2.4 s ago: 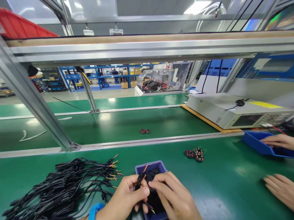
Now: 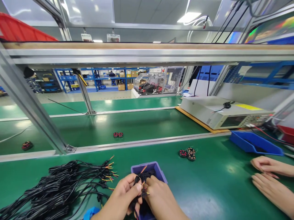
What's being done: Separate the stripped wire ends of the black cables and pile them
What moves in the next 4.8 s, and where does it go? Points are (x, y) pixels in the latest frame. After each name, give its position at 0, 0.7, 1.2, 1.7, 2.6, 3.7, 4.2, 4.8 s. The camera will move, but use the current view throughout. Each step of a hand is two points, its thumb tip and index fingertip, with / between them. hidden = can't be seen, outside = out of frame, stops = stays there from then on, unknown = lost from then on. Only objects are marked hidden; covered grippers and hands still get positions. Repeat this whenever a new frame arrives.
left hand: (144, 178)/(141, 186) (143, 181)/(141, 186) (146, 184)/(144, 189) (145, 183)/(144, 188) (146, 183)/(143, 189) (143, 181)/(140, 186) (145, 183)/(144, 190) (147, 184)/(144, 190)
right hand: (146, 185)/(144, 192) (149, 176)/(146, 184) (149, 177)/(145, 183) (149, 175)/(145, 181) (149, 175)/(146, 183) (151, 177)/(148, 186) (149, 175)/(144, 173) (148, 179)/(145, 178)

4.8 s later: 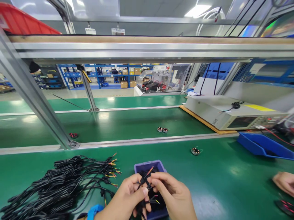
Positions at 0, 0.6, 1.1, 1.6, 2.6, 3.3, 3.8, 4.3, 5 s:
bunch of black cables with stripped ends: (144, 186) (144, 187) (141, 188) (138, 189) (143, 191) (147, 184) (151, 186) (152, 187) (147, 188)
left hand: (151, 183)/(148, 188) (151, 184)/(148, 189) (149, 186)/(146, 188) (143, 177)/(143, 179) (154, 169)/(152, 179) (152, 171)/(147, 181) (157, 180)/(151, 188) (157, 179)/(151, 188) (156, 178)/(151, 188)
right hand: (153, 178)/(148, 177) (151, 178)/(147, 180) (147, 184)/(144, 186) (141, 192)/(142, 193) (150, 178)/(149, 186) (167, 177)/(154, 172) (160, 179)/(153, 180) (165, 171)/(160, 170) (162, 175)/(158, 172)

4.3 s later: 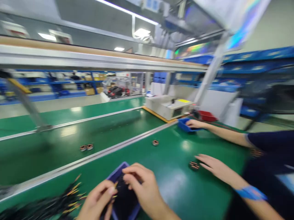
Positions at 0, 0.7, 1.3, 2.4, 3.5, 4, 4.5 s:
bunch of black cables with stripped ends: (113, 196) (110, 200) (109, 200) (111, 200) (108, 201) outside (73, 144)
left hand: (115, 185)/(113, 197) (113, 185)/(113, 197) (113, 186)/(111, 197) (112, 186)/(112, 197) (110, 185)/(109, 195) outside (102, 127)/(100, 125)
right hand: (123, 173)/(120, 174) (120, 179)/(116, 177) (117, 181)/(113, 183) (119, 182)/(115, 181) (110, 189)/(110, 179) (126, 171)/(121, 173) (133, 152)/(132, 146)

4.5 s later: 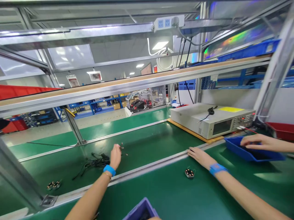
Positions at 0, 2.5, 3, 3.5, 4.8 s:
bunch of black cables with stripped ends: (99, 163) outside stops
left hand: (124, 146)/(122, 143) outside outside outside outside

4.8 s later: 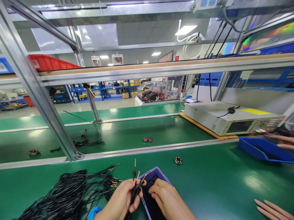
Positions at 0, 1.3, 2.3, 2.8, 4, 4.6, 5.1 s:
bunch of black cables with stripped ends: (135, 191) (136, 186) (136, 185) (137, 185) (137, 186) (138, 189) (137, 193)
left hand: (137, 176)/(143, 184) (147, 184)/(144, 194) (147, 183)/(144, 192) (147, 184)/(145, 192) (149, 185)/(145, 192) (146, 193)/(145, 191) (139, 183)/(144, 188)
right hand: (156, 191)/(149, 197) (156, 185)/(154, 187) (156, 183)/(151, 186) (158, 182)/(148, 178) (156, 186)/(146, 187) (152, 190)/(146, 187) (146, 201)/(149, 201)

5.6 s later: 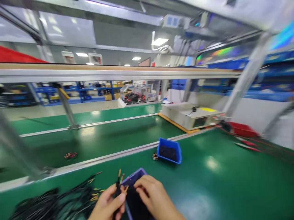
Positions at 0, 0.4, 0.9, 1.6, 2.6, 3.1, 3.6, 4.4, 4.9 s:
left hand: (124, 192)/(125, 193) (125, 190)/(125, 198) (127, 194)/(127, 200) (127, 196)/(128, 200) (127, 196)/(127, 202) (127, 195)/(126, 203) (128, 197)/(126, 204) (128, 198)/(126, 204) (125, 194)/(127, 199)
right hand: (139, 188)/(133, 191) (135, 184)/(132, 189) (135, 186)/(132, 188) (133, 191)/(128, 194) (133, 191)/(127, 196) (136, 183)/(133, 180) (134, 184)/(131, 188) (136, 186)/(132, 192) (131, 193)/(126, 193)

